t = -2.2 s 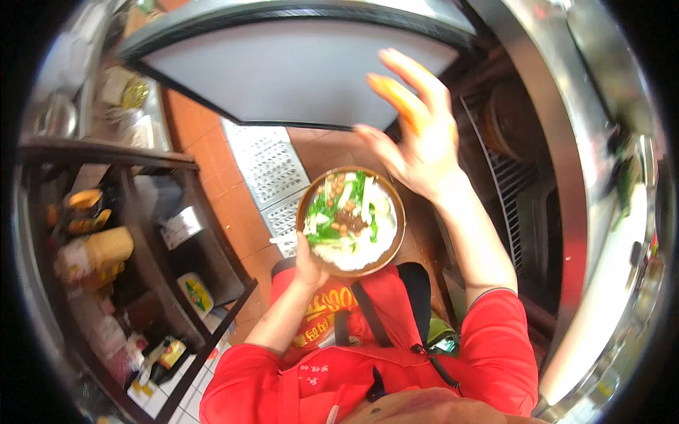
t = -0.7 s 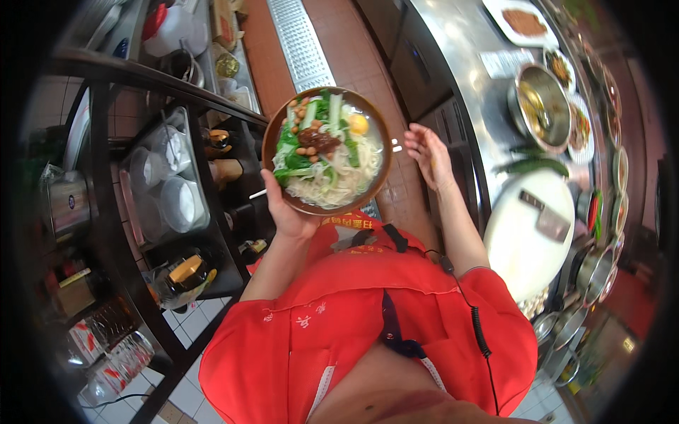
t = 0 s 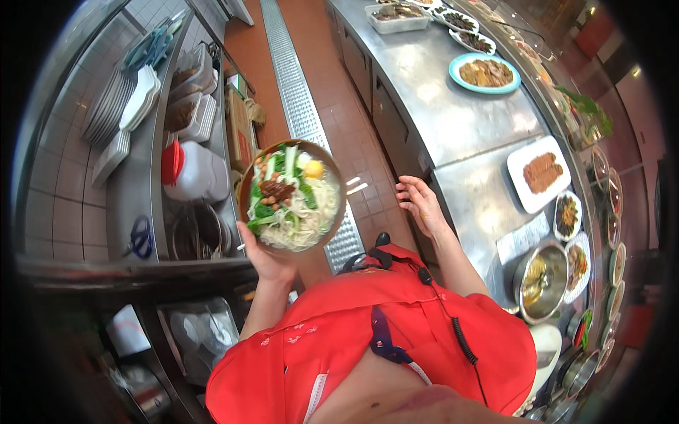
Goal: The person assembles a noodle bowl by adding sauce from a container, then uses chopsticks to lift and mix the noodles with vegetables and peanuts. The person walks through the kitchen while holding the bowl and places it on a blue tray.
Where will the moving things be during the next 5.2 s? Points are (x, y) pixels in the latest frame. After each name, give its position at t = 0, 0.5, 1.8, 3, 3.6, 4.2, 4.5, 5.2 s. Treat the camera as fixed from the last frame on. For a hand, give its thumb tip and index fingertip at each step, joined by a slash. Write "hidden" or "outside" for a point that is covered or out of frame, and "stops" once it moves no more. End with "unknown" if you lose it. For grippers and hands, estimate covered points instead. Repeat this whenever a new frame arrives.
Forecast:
brown bowl of noodles with greens and peanuts: (292, 196) (248, 46) (478, 91) outside outside outside outside outside
pair of white chopsticks: (302, 215) (251, 51) hidden hidden outside outside stops
metal faucet handle: hidden hidden hidden hidden hidden (567, 418) (568, 411) (567, 402)
left hand: (238, 224)/(269, 195) (215, 56)/(233, 51) (461, 48)/(471, 71) outside outside outside outside outside
right hand: (410, 186)/(400, 180) (302, 48)/(307, 48) (428, 285)/(433, 303) outside outside outside/(560, 423) (566, 414)/(571, 411) outside

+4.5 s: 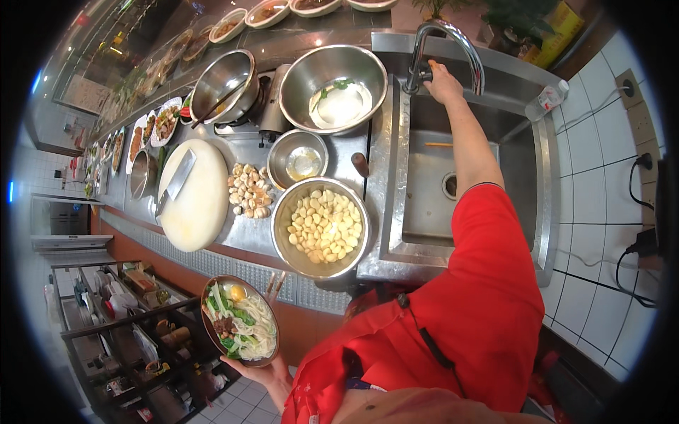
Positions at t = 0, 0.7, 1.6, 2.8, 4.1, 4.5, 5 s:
brown bowl of noodles with greens and peanuts: (240, 320) (248, 320) (248, 318) (256, 343) (219, 414) (194, 397) (145, 353)
pair of white chopsticks: (273, 288) (282, 288) (281, 286) (282, 304) (226, 418) (206, 399) (128, 316)
left hand: (222, 357)/(229, 325) (231, 361)/(238, 326) (233, 359)/(238, 326) (243, 381)/(245, 353) outside/(217, 417) (197, 411)/(193, 397) (149, 370)/(147, 356)
right hand: (426, 83)/(431, 62) (456, 136)/(459, 144) (458, 105)/(455, 106) (446, 75)/(443, 83) (239, 370)/(229, 358) (197, 380)/(198, 380) (120, 309)/(123, 310)

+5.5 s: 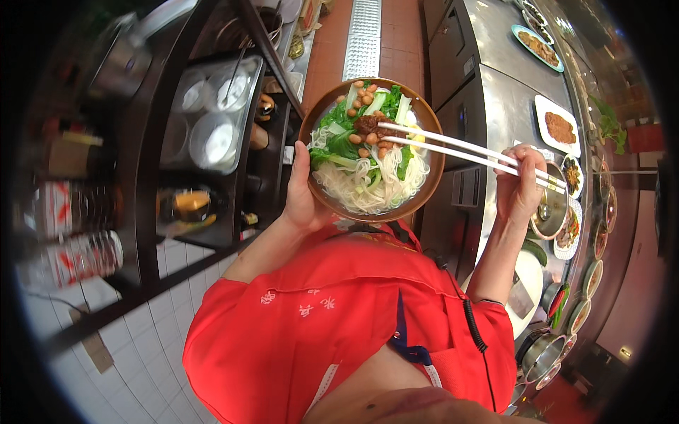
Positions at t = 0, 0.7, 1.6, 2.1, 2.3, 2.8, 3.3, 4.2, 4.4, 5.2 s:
brown bowl of noodles with greens and peanuts: (371, 149) outside outside outside outside outside outside outside outside outside
pair of white chopsticks: (472, 155) outside outside outside outside outside outside outside outside hidden
left hand: (298, 139)/(352, 131) outside outside outside outside outside outside outside outside unknown
right hand: (531, 159)/(522, 153) outside outside outside outside outside outside outside outside unknown

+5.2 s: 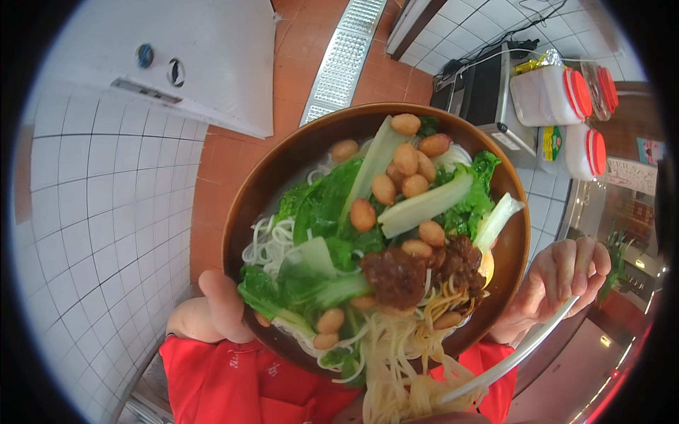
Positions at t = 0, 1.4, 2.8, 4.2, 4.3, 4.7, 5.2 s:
brown bowl of noodles with greens and peanuts: (376, 242) outside outside hidden hidden hidden outside
pair of white chopsticks: (515, 358) outside outside outside outside outside outside
left hand: (166, 262)/(315, 141) outside outside unknown

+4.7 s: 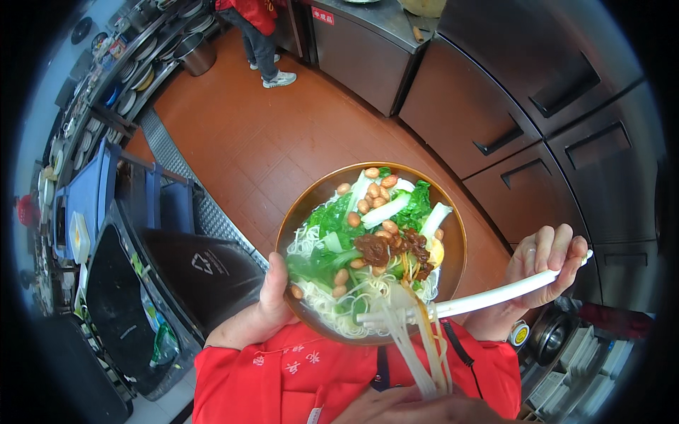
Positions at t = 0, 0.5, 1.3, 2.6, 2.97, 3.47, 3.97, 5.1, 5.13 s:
brown bowl of noodles with greens and peanuts: hidden (419, 247) (395, 178) (375, 246) (361, 195) (364, 172) (381, 166) (350, 121) (351, 123)
pair of white chopsticks: (477, 300) (518, 277) (504, 148) (494, 267) (469, 258) (470, 212) (480, 186) (443, 105) (441, 101)
right hand: (573, 265)/(577, 253) (591, 234)/(594, 223) (565, 72)/(556, 58) (588, 274)/(589, 269) (564, 289)/(571, 258) (554, 233)/(560, 212) (571, 201)/(561, 176) (501, 93)/(493, 76) (500, 88)/(492, 72)

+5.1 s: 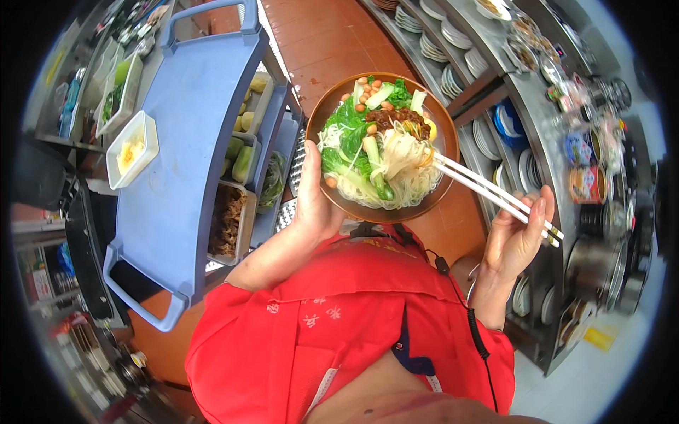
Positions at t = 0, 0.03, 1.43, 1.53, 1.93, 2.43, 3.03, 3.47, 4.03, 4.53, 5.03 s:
brown bowl of noodles with greens and peanuts: (381, 147) (381, 150) (363, 139) (368, 139) (380, 141) outside (266, 410) (310, 361) (327, 305) (328, 374) (335, 365)
pair of white chopsticks: (480, 184) (480, 180) (479, 142) (473, 139) (465, 113) outside outside (404, 396) (418, 389) (412, 417) outside
left hand: (304, 139)/(346, 125) (305, 142)/(347, 127) (285, 160)/(327, 134) (287, 164)/(328, 135) (308, 163)/(346, 137) (249, 417)/(295, 406) (207, 392)/(256, 383) (228, 350)/(281, 331) (228, 273)/(302, 266) (206, 296)/(347, 297) (168, 325)/(344, 273)
right hand: (541, 206)/(543, 186) (544, 202)/(545, 181) (537, 134)/(532, 115) (528, 122)/(521, 105) (531, 86)/(521, 72) outside outside (461, 412)/(470, 394) (492, 404)/(505, 384) outside/(522, 423) outside

